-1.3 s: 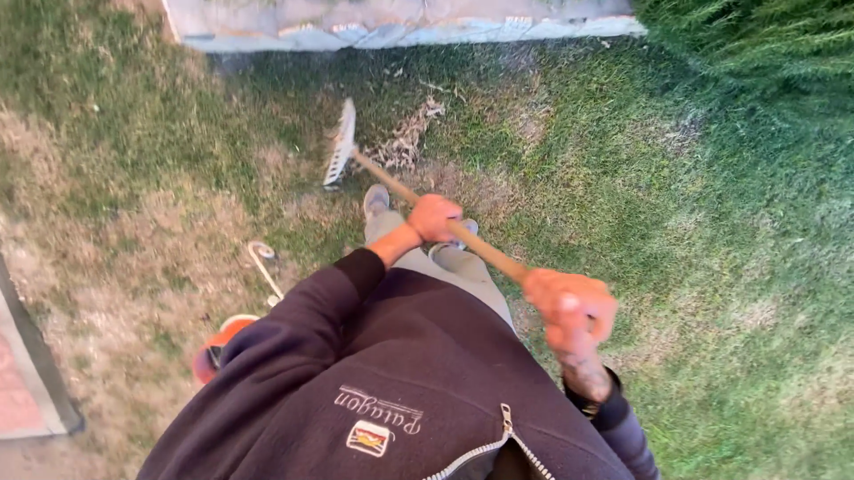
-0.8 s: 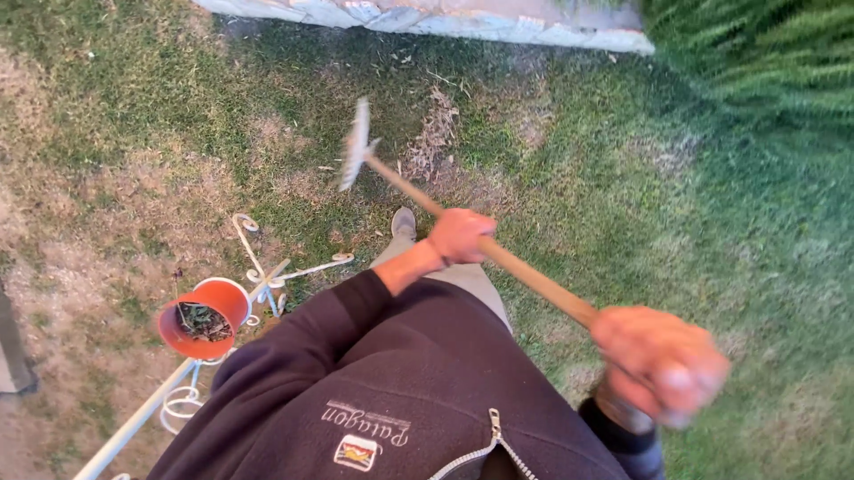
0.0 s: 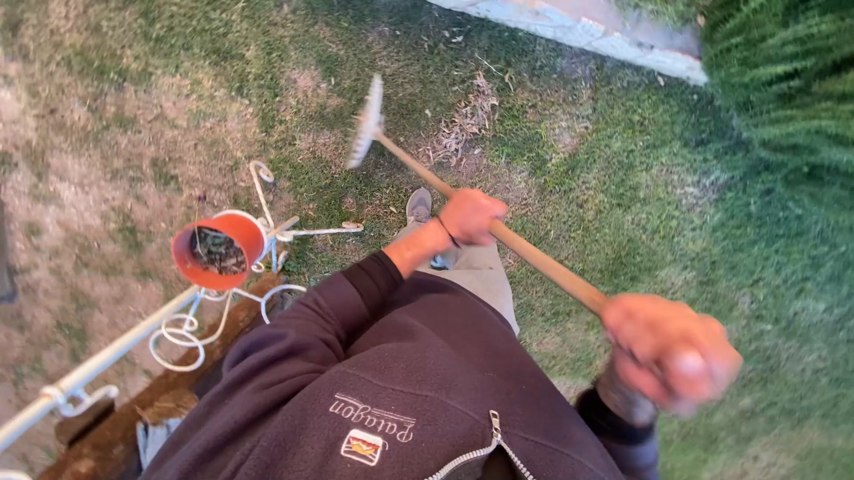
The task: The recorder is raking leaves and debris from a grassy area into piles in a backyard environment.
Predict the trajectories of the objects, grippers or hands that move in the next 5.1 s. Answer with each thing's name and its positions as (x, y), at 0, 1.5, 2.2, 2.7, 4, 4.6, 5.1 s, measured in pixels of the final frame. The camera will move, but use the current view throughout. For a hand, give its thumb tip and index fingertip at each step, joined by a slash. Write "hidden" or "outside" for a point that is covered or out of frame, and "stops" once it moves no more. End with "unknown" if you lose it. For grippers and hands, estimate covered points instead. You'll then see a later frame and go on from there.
rake with wooden handle: (460, 203) (500, 314) (544, 337) (518, 337) (368, 426) outside (421, 445)
left hand: (489, 234)/(490, 219) (535, 313)/(531, 310) (570, 319)/(566, 319) (550, 313)/(542, 314) (396, 367)/(389, 369) (502, 414)/(496, 414) (439, 388)/(432, 386)
right hand: (670, 362)/(688, 371) outside outside outside outside outside outside

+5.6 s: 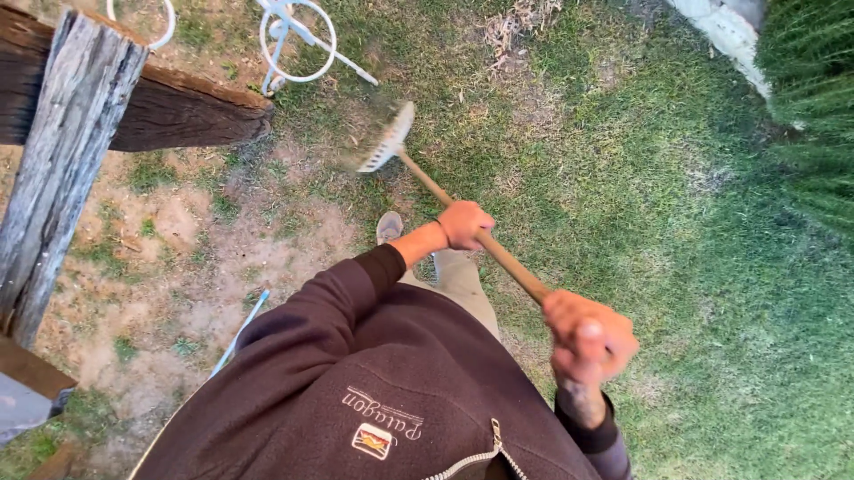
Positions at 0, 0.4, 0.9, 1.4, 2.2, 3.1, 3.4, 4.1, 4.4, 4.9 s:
rake with wooden handle: (460, 216) (385, 200) (445, 236) (378, 192) (396, 155) (488, 143) (582, 178) (627, 155) (644, 102) outside
left hand: (480, 244)/(479, 233) (416, 222)/(407, 215) (466, 257)/(461, 247) (407, 186)/(397, 192) (410, 158)/(399, 166) (486, 162)/(472, 158) (567, 205)/(554, 200) (592, 188)/(581, 183) (593, 146)/(585, 140) (558, 26)/(560, 18)
right hand: (587, 327)/(573, 354) (490, 307)/(486, 333) (496, 390)/(481, 411) (434, 252)/(428, 280) (482, 183)/(474, 225) (572, 204)/(557, 248) (775, 265)/(726, 308) outside/(797, 295) (853, 253)/(801, 270) (666, 22)/(628, 38)

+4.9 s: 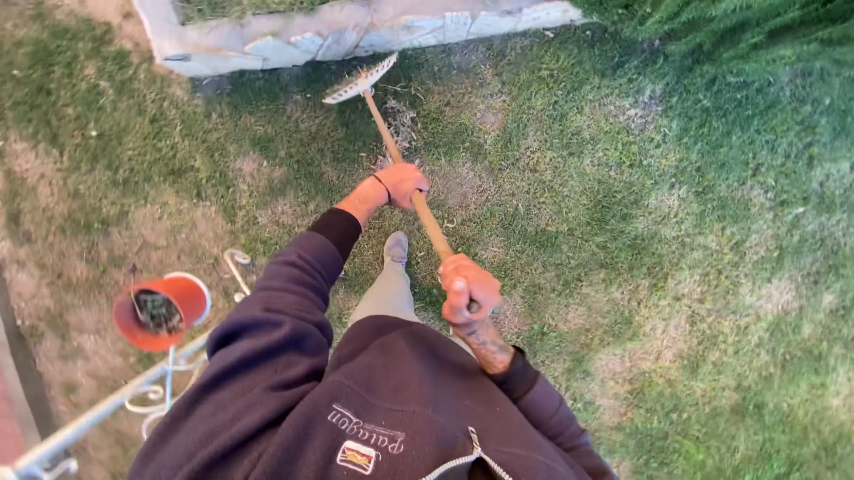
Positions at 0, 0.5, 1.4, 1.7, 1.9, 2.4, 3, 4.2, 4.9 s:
rake with wooden handle: (404, 176) (424, 176) (349, 119) (355, 94) (372, 129) (375, 111) (345, 136) (492, 113) (528, 119)
pile of dry leaves: (399, 131) (384, 128) (401, 115) (401, 115) (401, 115) (401, 115) (371, 102) (443, 68) (487, 46)
left hand: (416, 200)/(412, 195) (454, 227)/(449, 223) (394, 174)/(384, 172) (386, 139)/(380, 134) (396, 167)/(390, 161) (417, 161)/(402, 158) (387, 190)/(382, 187) (521, 166)/(505, 164) (546, 172)/(529, 173)
right hand: (459, 277)/(446, 294) (490, 282)/(465, 322) (331, 163)/(336, 203) (383, 173)/(380, 172) (375, 202)/(377, 213) (378, 209)/(376, 225) (284, 190)/(295, 240) (665, 127)/(662, 189) (699, 116)/(701, 184)

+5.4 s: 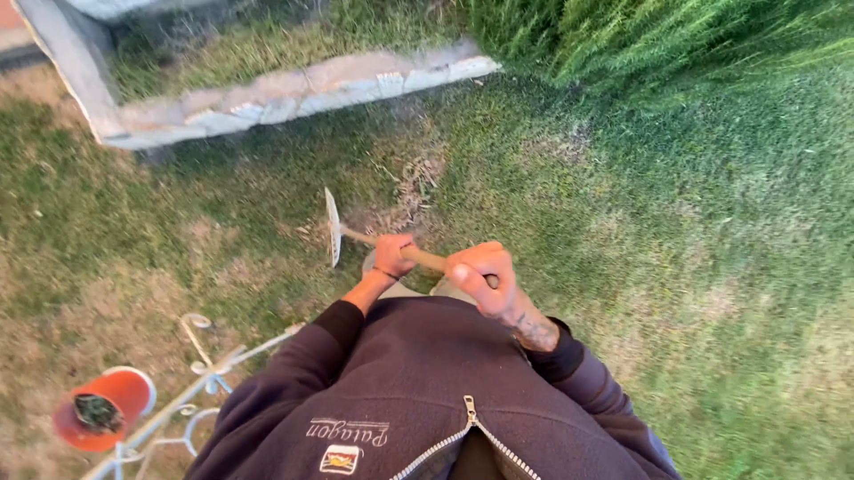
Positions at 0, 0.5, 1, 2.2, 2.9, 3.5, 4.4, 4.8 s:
rake with wooden handle: (398, 249) (521, 239) (381, 261) (575, 240) (607, 234) (511, 193) (571, 185) (660, 185)
pile of dry leaves: (414, 195) (511, 195) (451, 205) (487, 202) (492, 205) (497, 188) stops
left hand: (417, 251)/(410, 253) (530, 245)/(518, 248) (396, 259)/(388, 261) (561, 246)/(554, 246) (594, 241)/(586, 241) (501, 209)/(497, 206) (548, 212)/(542, 207) (622, 217)/(617, 214)
right hand: (453, 265)/(478, 293) (710, 334)/(710, 353) (433, 272)/(453, 292) (708, 281)/(721, 326) (789, 275)/(797, 315) (620, 222)/(623, 250) (726, 225)/(718, 266) outside

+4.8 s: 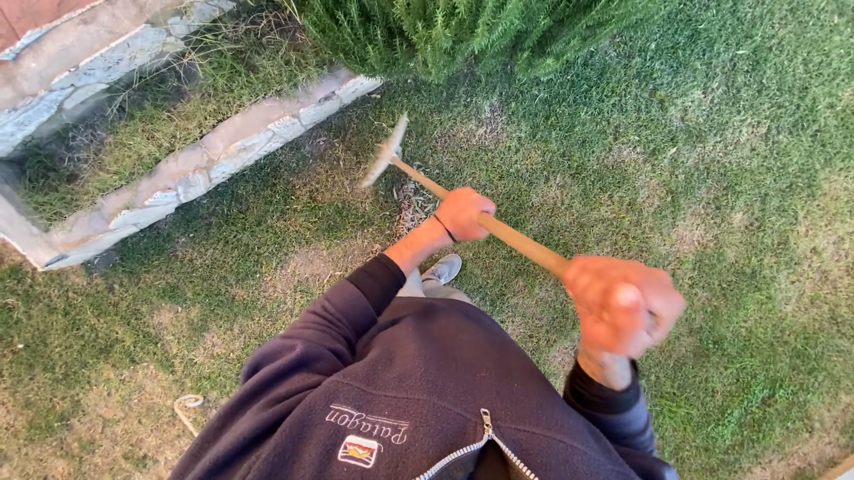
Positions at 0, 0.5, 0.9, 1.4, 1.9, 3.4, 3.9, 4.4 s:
rake with wooden handle: (464, 208) (435, 176) (419, 151) (458, 146) (491, 124) (552, 128) (568, 158) (518, 137)
left hand: (486, 222)/(480, 221) (452, 200)/(447, 196) (441, 177)/(434, 175) (463, 180)/(460, 177) (482, 153)/(477, 151) (542, 150)/(535, 146) (547, 190)/(541, 187) (512, 167)/(505, 160)
right hand: (624, 286)/(610, 322) (524, 211)/(509, 248) (544, 178)/(543, 227) (563, 160)/(550, 211) (608, 164)/(580, 198) (633, 224)/(633, 218) (721, 202)/(680, 243) (622, 206)/(582, 232)

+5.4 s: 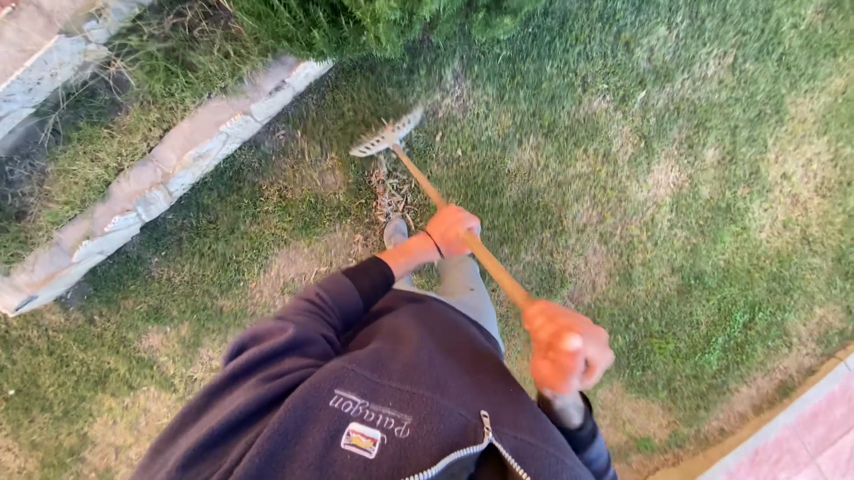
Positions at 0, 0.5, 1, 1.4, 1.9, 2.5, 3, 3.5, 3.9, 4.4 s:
rake with wooden handle: (451, 219) (438, 221) (520, 269) (449, 294) (432, 349) (465, 380) (452, 381) (445, 435) (359, 436) (417, 452)
pile of dry leaves: (390, 191) (390, 191) (406, 216) (406, 222) (406, 222) (405, 237) (404, 229) stops
left hand: (472, 238)/(468, 240) (452, 223)/(438, 222) (536, 256)/(526, 262) (472, 275)/(465, 278) (459, 308)/(452, 315) (500, 323)/(489, 335) (475, 322)/(464, 331) (462, 359)/(458, 372) (378, 381)/(376, 389) (456, 375)/(448, 385)
right hand: (571, 340)/(537, 343) (540, 304)/(529, 326) (748, 421)/(722, 434) (579, 389)/(572, 397) outside outside outside outside outside outside

